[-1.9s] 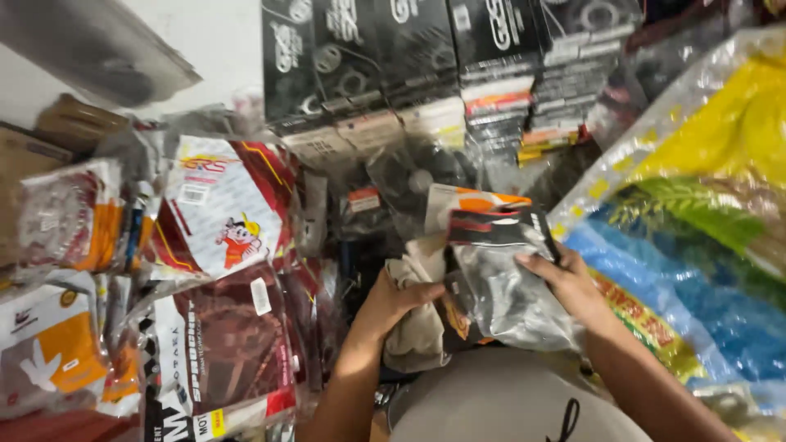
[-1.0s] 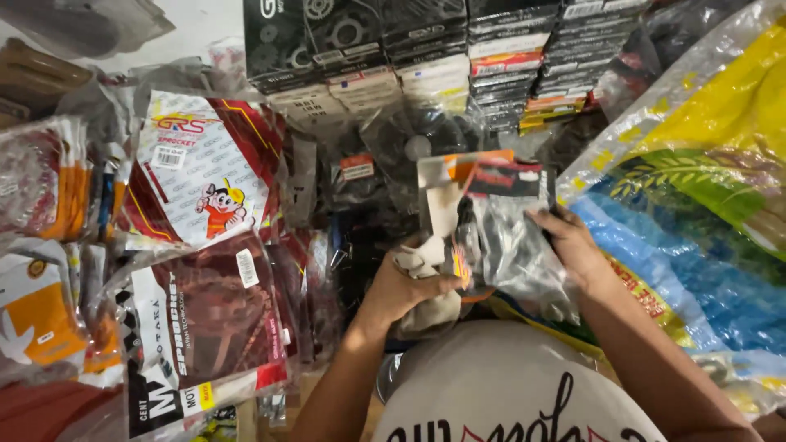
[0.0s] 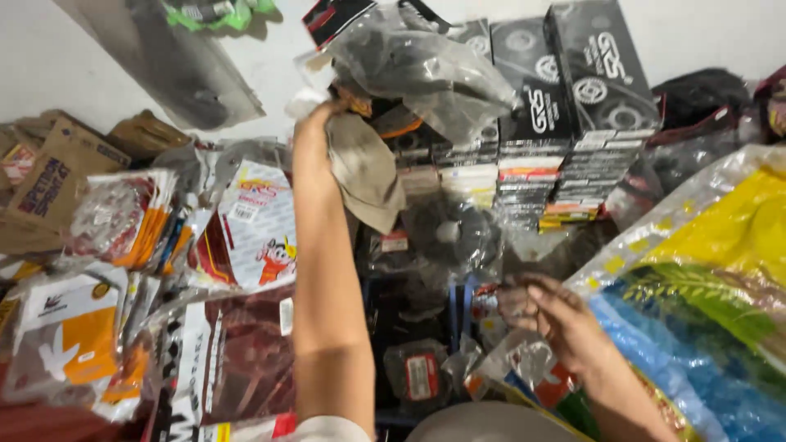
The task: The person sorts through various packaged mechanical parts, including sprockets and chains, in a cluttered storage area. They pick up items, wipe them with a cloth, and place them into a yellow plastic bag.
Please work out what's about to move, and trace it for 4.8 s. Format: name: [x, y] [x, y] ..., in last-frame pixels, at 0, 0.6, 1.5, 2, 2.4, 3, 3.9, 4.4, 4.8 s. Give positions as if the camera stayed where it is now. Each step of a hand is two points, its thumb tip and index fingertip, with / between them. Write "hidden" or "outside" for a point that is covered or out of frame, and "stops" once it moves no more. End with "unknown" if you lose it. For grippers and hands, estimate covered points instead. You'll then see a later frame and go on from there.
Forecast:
beige wiping cloth: [364, 169] [336, 137] [349, 142] [355, 144] [363, 169] [343, 177] [363, 148] [348, 158] [457, 231]
bunch of packaged clutch plates with orange and black cards: [375, 92] [403, 87] [412, 40] [410, 68] [402, 69] [394, 67] [391, 51] [381, 53] [364, 83]
clear lever packet with black and red header: [418, 68] [457, 67] [568, 109] [596, 254] [534, 277] [523, 273] [521, 271] [524, 274] [513, 281]
left hand: [335, 104]/[341, 108] [319, 62]/[322, 50] [420, 68]/[427, 39] [374, 96]/[389, 65] [394, 124]/[400, 92] [368, 133]/[358, 114] [396, 118]/[414, 40] [376, 97]/[388, 57] [492, 247]/[508, 234]
right hand: [534, 294]/[515, 277] [510, 147]/[516, 137] [598, 218]/[603, 202] [611, 329]/[610, 331] [570, 338]/[573, 338] [567, 334]/[579, 347] [562, 327]/[576, 332] [557, 328]/[572, 321] [534, 339]/[546, 343]

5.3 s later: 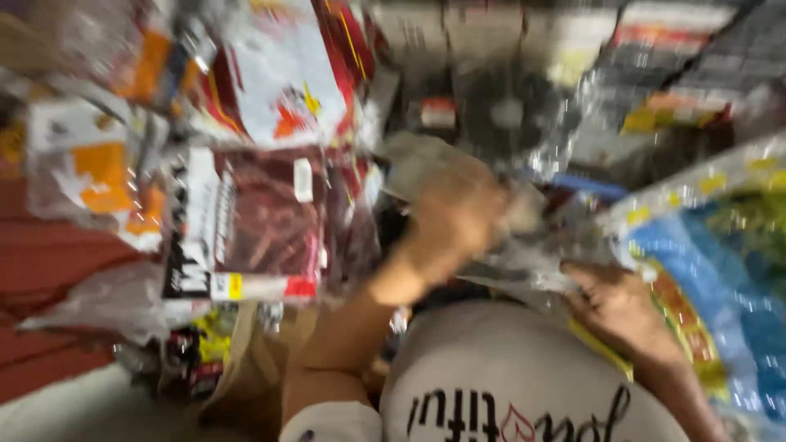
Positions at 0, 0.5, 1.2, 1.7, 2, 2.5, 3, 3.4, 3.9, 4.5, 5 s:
beige wiping cloth: [420, 166] [371, 263] [460, 251] [473, 271] [484, 254] [502, 263] [475, 242] [506, 224] [513, 220] [689, 146] [581, 236]
clear lever packet with black and red header: [516, 246] [584, 221] [592, 193] [576, 116] [544, 134] [479, 175] [415, 124] outside outside outside outside
left hand: [499, 197]/[490, 202] [344, 236]/[350, 227] [465, 229]/[447, 234] [504, 235]/[495, 221] [500, 242]/[496, 202] [505, 218]/[510, 202] [459, 166]/[458, 142] outside outside [687, 224]/[766, 144] [581, 251]/[593, 212]
right hand: [573, 294]/[564, 270] [630, 304]/[640, 293] [642, 283]/[643, 281] [648, 218]/[653, 198] [634, 216]/[633, 188] [548, 263]/[537, 221] [499, 267]/[494, 242] [536, 225]/[516, 202] [544, 217]/[531, 191] [661, 179]/[666, 144] [775, 148]/outside

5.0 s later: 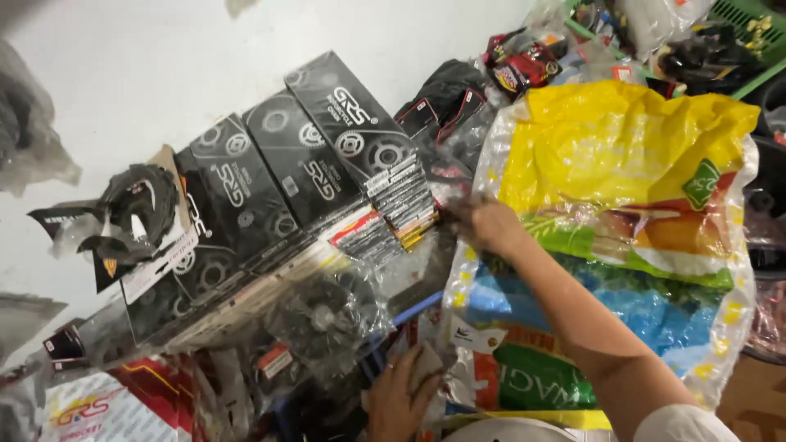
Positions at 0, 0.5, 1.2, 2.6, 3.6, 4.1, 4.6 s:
beige wiping cloth: [426, 368] [427, 342] hidden outside outside outside outside
clear lever packet with black and red header: [92, 338] [92, 338] hidden [85, 335] [78, 346] [98, 323] [28, 338]
yellow and blue plastic sack: [608, 239] [650, 246] [586, 226] [484, 236] stops
left hand: [435, 379]/[418, 345] [440, 352]/[418, 326] [456, 365]/[433, 341] [60, 378]/[55, 385] [61, 380]/[61, 381] [52, 379]/[50, 378] [6, 383]/outside
right hand: [461, 228]/[455, 210] [510, 223]/[517, 219] [472, 250]/[477, 251] [137, 322]/[148, 309] [138, 315]/[141, 307] [168, 290]/[177, 279] [75, 317]/[65, 302]

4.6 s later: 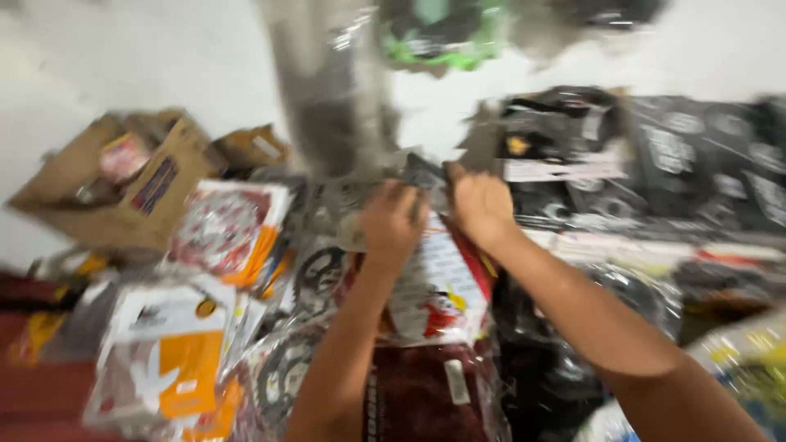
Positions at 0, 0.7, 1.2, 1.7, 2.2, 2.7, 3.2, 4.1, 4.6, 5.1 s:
beige wiping cloth: [352, 230] outside outside outside outside outside outside outside outside [521, 386]
clear lever packet with black and red header: [424, 182] outside outside outside outside outside outside outside stops
yellow and blue plastic sack: [731, 374] [731, 374] [731, 374] [731, 374] outside outside outside outside outside outside
left hand: [430, 205]/[420, 202] outside outside outside outside outside outside outside outside [589, 376]/[579, 376]
right hand: [464, 193]/[456, 177] outside outside outside outside outside outside outside outside outside

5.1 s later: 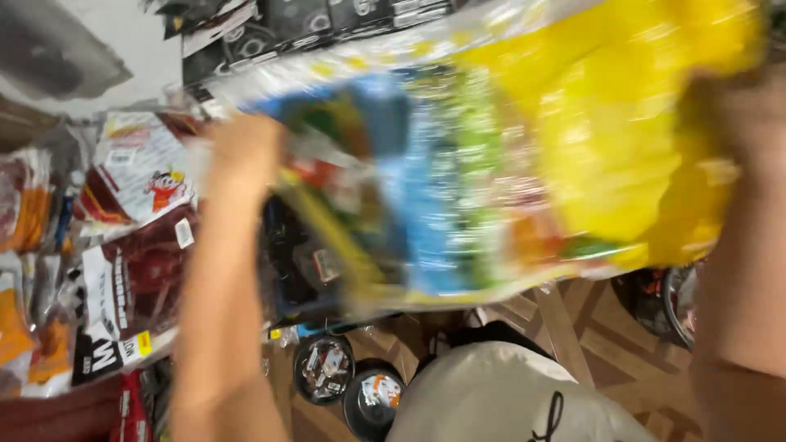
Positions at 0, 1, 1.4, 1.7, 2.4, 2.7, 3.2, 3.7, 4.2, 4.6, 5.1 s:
beige wiping cloth: [203, 172] [482, 166] [486, 164] [466, 157] [604, 73] [590, 88] [394, 108] [566, 211] [497, 223] [491, 183] [526, 182]
clear lever packet with black and red header: outside outside outside outside [530, 43] [492, 75] [507, 147] [480, 139] [452, 161] [478, 137] [478, 137]
yellow and blue plastic sack: [479, 172] [378, 201] stops
left hand: [269, 140]/[269, 145] [484, 198]/[473, 163] [478, 190]/[480, 157] [459, 175]/[450, 154] [596, 106]/[593, 76] [568, 109]/[584, 70] [402, 113]/[372, 104] [570, 187]/[538, 167] [497, 199]/[472, 197] [494, 189]/[475, 174] [545, 193]/[523, 184]
right hand: [656, 100]/[684, 107] [514, 76]/[528, 79] [528, 40]/[531, 55] [575, 108]/[559, 125] [585, 142]/[587, 160] [569, 183]/[567, 165] [586, 193]/[577, 194] [543, 222]/[538, 197] [583, 119]/[586, 105] [561, 120]/[550, 110] [522, 76]/[517, 78]

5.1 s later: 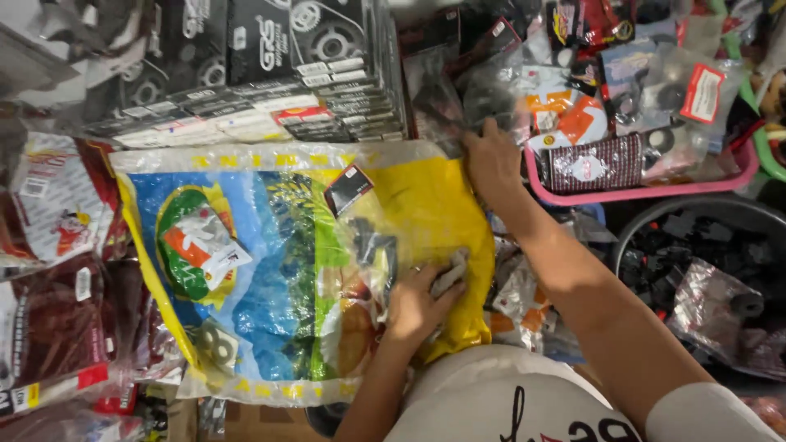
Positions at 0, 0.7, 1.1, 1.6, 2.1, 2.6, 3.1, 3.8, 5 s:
beige wiping cloth: [448, 275] [444, 275] [447, 275] [490, 259] [388, 265] [461, 342] [405, 325] [436, 264] [467, 267]
clear plastic packet with black metal part: [491, 104] [493, 108] [551, 170] [432, 211] [439, 260] [449, 248] [374, 231] stops
dark dotted parts packet: [593, 165] [593, 165] [593, 165] [593, 165] [593, 165] [593, 165] [593, 165] [593, 165] [616, 166]
left hand: [464, 292]/[447, 275] [458, 290]/[444, 271] [459, 287]/[445, 268] [476, 304]/[474, 252] [382, 228]/[383, 201] [451, 284]/[433, 254] [395, 281]/[380, 259] [437, 276]/[426, 252] [466, 248]/[459, 235]
right hand: [474, 145]/[471, 145] [502, 179]/[514, 129] [574, 219]/[556, 209] [504, 273]/[494, 274] [497, 313]/[501, 320] [474, 283]/[467, 275] [474, 258]/[468, 243] [504, 208]/[507, 202] [635, 176]/[668, 162]

